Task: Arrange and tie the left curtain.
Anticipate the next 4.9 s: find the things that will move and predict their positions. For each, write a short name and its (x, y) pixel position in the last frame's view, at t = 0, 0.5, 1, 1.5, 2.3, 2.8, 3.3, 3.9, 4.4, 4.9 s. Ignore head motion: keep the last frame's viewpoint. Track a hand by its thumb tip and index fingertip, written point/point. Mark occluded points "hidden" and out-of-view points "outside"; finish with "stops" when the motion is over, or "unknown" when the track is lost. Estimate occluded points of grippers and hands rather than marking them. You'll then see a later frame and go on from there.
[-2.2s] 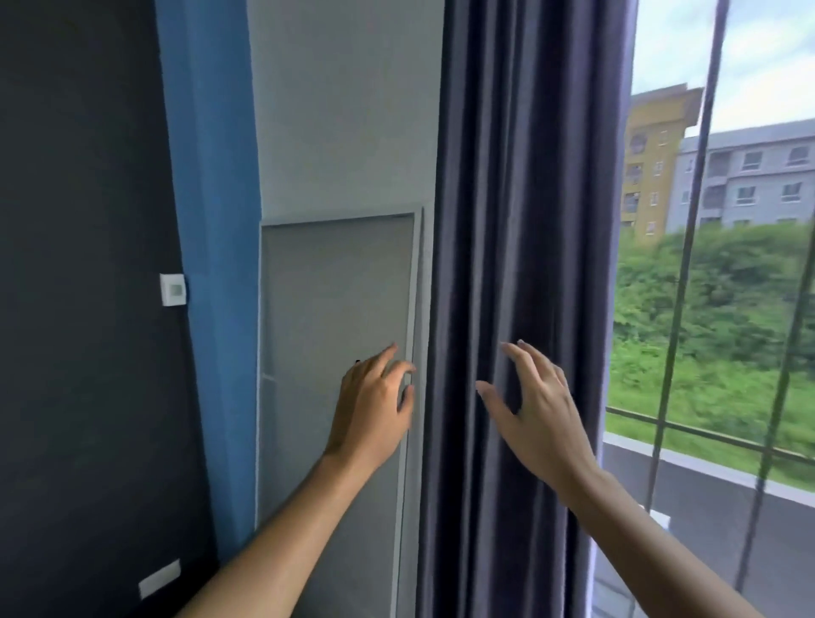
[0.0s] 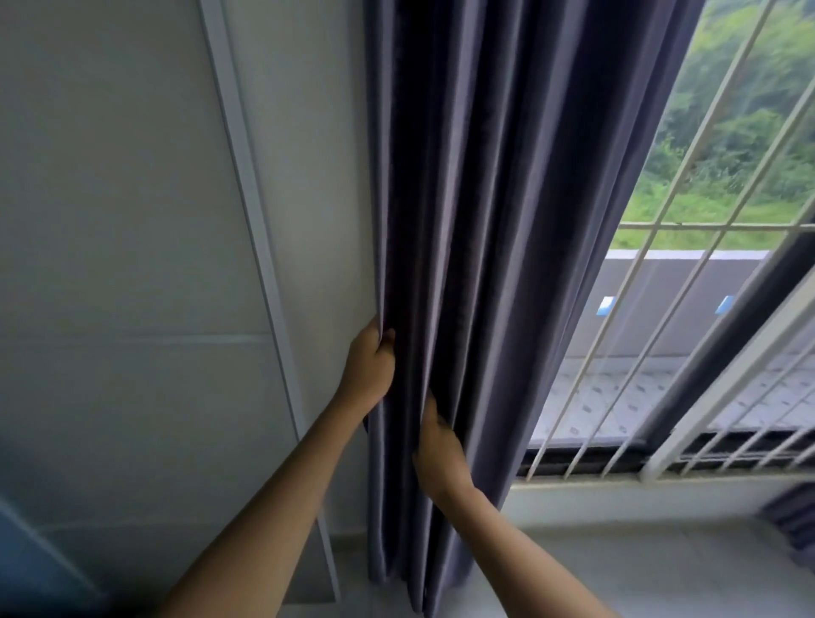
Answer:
purple pleated curtain: (481, 261) (479, 268) (481, 264) (454, 261) (494, 265) (491, 264) (491, 268) (474, 269) (486, 269) (489, 274)
left hand: (392, 327)/(401, 302) (397, 332)/(415, 320) (423, 344)/(418, 329) (396, 351)/(405, 315) (428, 337)/(418, 307) (430, 343)/(421, 324) (417, 361)/(419, 330) (422, 360)/(429, 334) (410, 357)/(414, 325) (433, 356)/(434, 329)

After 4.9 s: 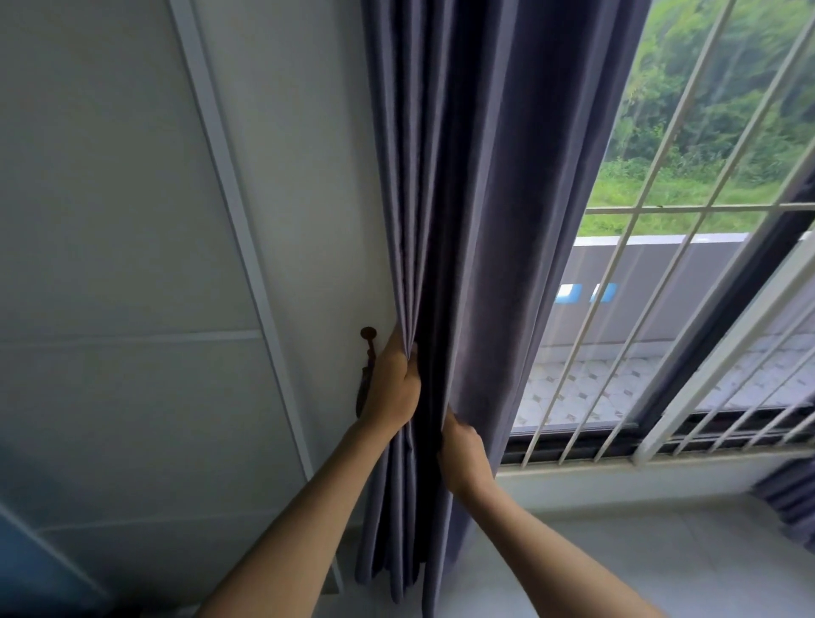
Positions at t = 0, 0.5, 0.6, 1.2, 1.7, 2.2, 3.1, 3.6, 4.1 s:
purple pleated curtain: (471, 261) (473, 264) (473, 265) (473, 263) (471, 259) (467, 249) (482, 254) (478, 256) (451, 253)
left hand: (417, 344)/(419, 318) (425, 344)/(421, 323) (437, 341)/(427, 325) (414, 368)/(413, 316) (416, 367)/(410, 315) (409, 363)/(407, 315) (439, 359)/(424, 315) (424, 368)/(419, 324) (420, 360)/(416, 318)
right hand: (450, 438)/(437, 390) (434, 441)/(422, 391) (432, 438)/(421, 390) (451, 458)/(422, 425) (508, 193)/(532, 161) (475, 402)/(462, 386) (435, 445)/(425, 433) (548, 240)/(636, 181) (466, 375)/(457, 339)

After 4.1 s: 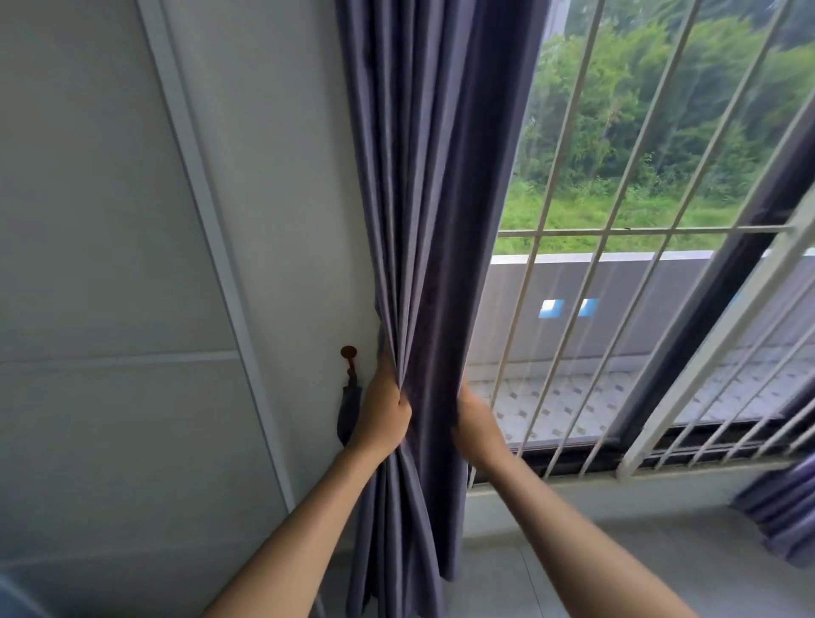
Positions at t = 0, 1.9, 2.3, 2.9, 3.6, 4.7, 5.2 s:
purple pleated curtain: (428, 274) (434, 286) (444, 289) (440, 297) (448, 288) (414, 301) (428, 301)
left hand: (398, 380)/(393, 338) (459, 385)/(441, 355) (427, 412)/(416, 365) (437, 390)/(442, 377) (443, 399)/(439, 398) (412, 431)/(398, 451) (440, 439)/(428, 442)
right hand: (444, 395)/(434, 359) (427, 428)/(426, 397) (444, 449)/(434, 449) (462, 483)/(451, 462) (477, 483)/(465, 453) (438, 515)/(449, 447) (436, 502)/(445, 460)

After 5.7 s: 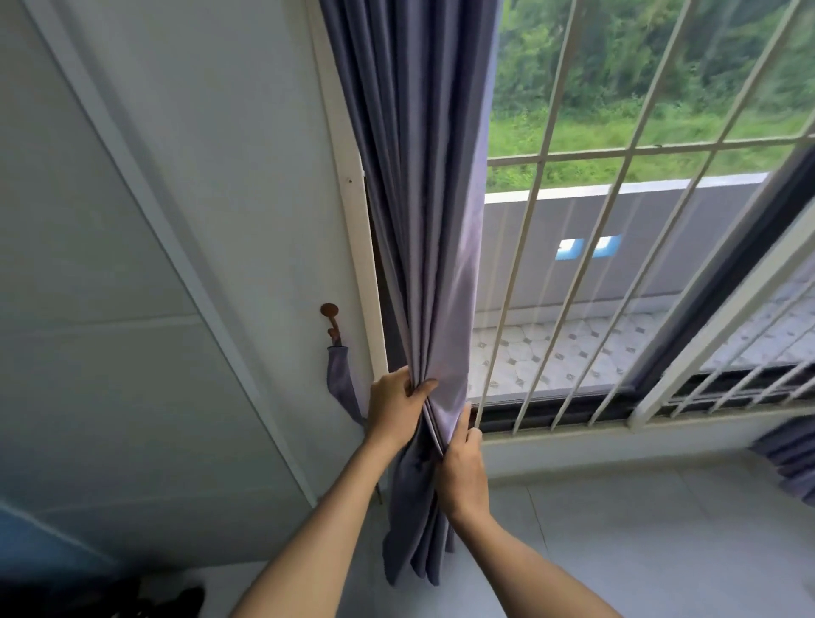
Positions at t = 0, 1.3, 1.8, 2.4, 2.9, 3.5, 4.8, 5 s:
purple pleated curtain: (428, 248) (406, 230) (418, 214) (423, 217) (423, 220) (417, 219) (420, 213) (430, 218)
left hand: (433, 374)/(425, 388) (407, 372)/(396, 389) (416, 367)/(410, 369) (411, 365)/(407, 381) (414, 357)/(408, 374) (409, 354)/(399, 380) (387, 366)/(387, 371) (364, 373)/(376, 363)
right hand: (458, 451)/(475, 402) (413, 407)/(420, 408) (424, 391)/(441, 399) (430, 391)/(440, 403) (414, 406)/(451, 351) (438, 422)/(431, 423) (413, 376)/(419, 381) (416, 375)/(419, 381)

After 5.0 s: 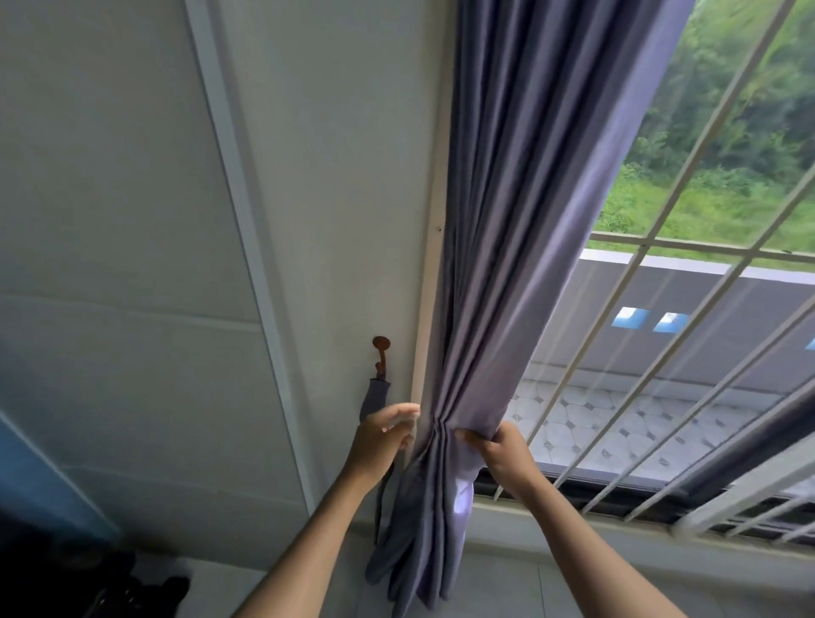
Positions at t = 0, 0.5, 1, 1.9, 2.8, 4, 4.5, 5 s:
purple pleated curtain: (507, 274) (521, 283) (496, 279) (466, 278) (451, 295) (480, 294) (477, 291) (470, 298)
purple fabric tieback strap: (373, 403) (381, 430) (382, 450) (442, 491) (465, 493) (461, 464) (451, 456) (455, 492)
left hand: (406, 420)/(420, 411) (392, 408)/(380, 395) (385, 439)/(381, 463) (463, 507)/(442, 490) (498, 510)/(492, 530) (441, 440)/(445, 440) (435, 453)/(443, 464) (422, 480)/(426, 453)
right hand: (460, 434)/(461, 441) (462, 434)/(463, 441) (457, 421)/(472, 442) (448, 429)/(460, 445) (460, 429)/(472, 451) (462, 423)/(476, 447) (444, 446)/(459, 439) (454, 499)/(448, 485)

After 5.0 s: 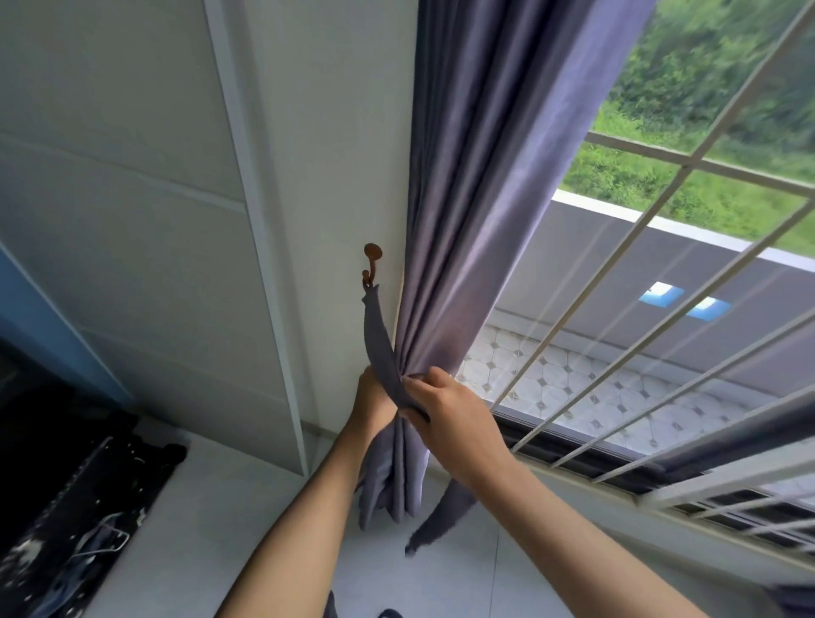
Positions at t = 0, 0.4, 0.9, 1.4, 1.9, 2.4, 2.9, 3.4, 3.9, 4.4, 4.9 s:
purple pleated curtain: (474, 217) (481, 223) (478, 217) (488, 205) (488, 224) (463, 212) (457, 208) (478, 202) (498, 198) (505, 199) (494, 200)
purple fabric tieback strap: (404, 398) (442, 384) (416, 372) (404, 379) (399, 370) (399, 353) (394, 345) (407, 354) (415, 349) (405, 358) (397, 365)
left hand: (388, 393)/(396, 367) (412, 385)/(400, 390) (411, 389)/(390, 400) (418, 391)/(406, 397) (406, 389)/(390, 407) (368, 347)/(372, 317) (399, 335)/(402, 341) (408, 332)/(405, 327) (411, 329)/(410, 327) (392, 335)/(379, 333) (380, 335)/(382, 337)
right hand: (406, 408)/(404, 395) (477, 405)/(484, 399) (451, 354)/(445, 353) (429, 380)/(429, 373) (413, 377)/(413, 376) (423, 375)/(422, 378) (424, 372)/(421, 362) (431, 371)/(427, 360) (437, 370)/(432, 344) (427, 372)/(433, 350) (414, 369)/(422, 351)

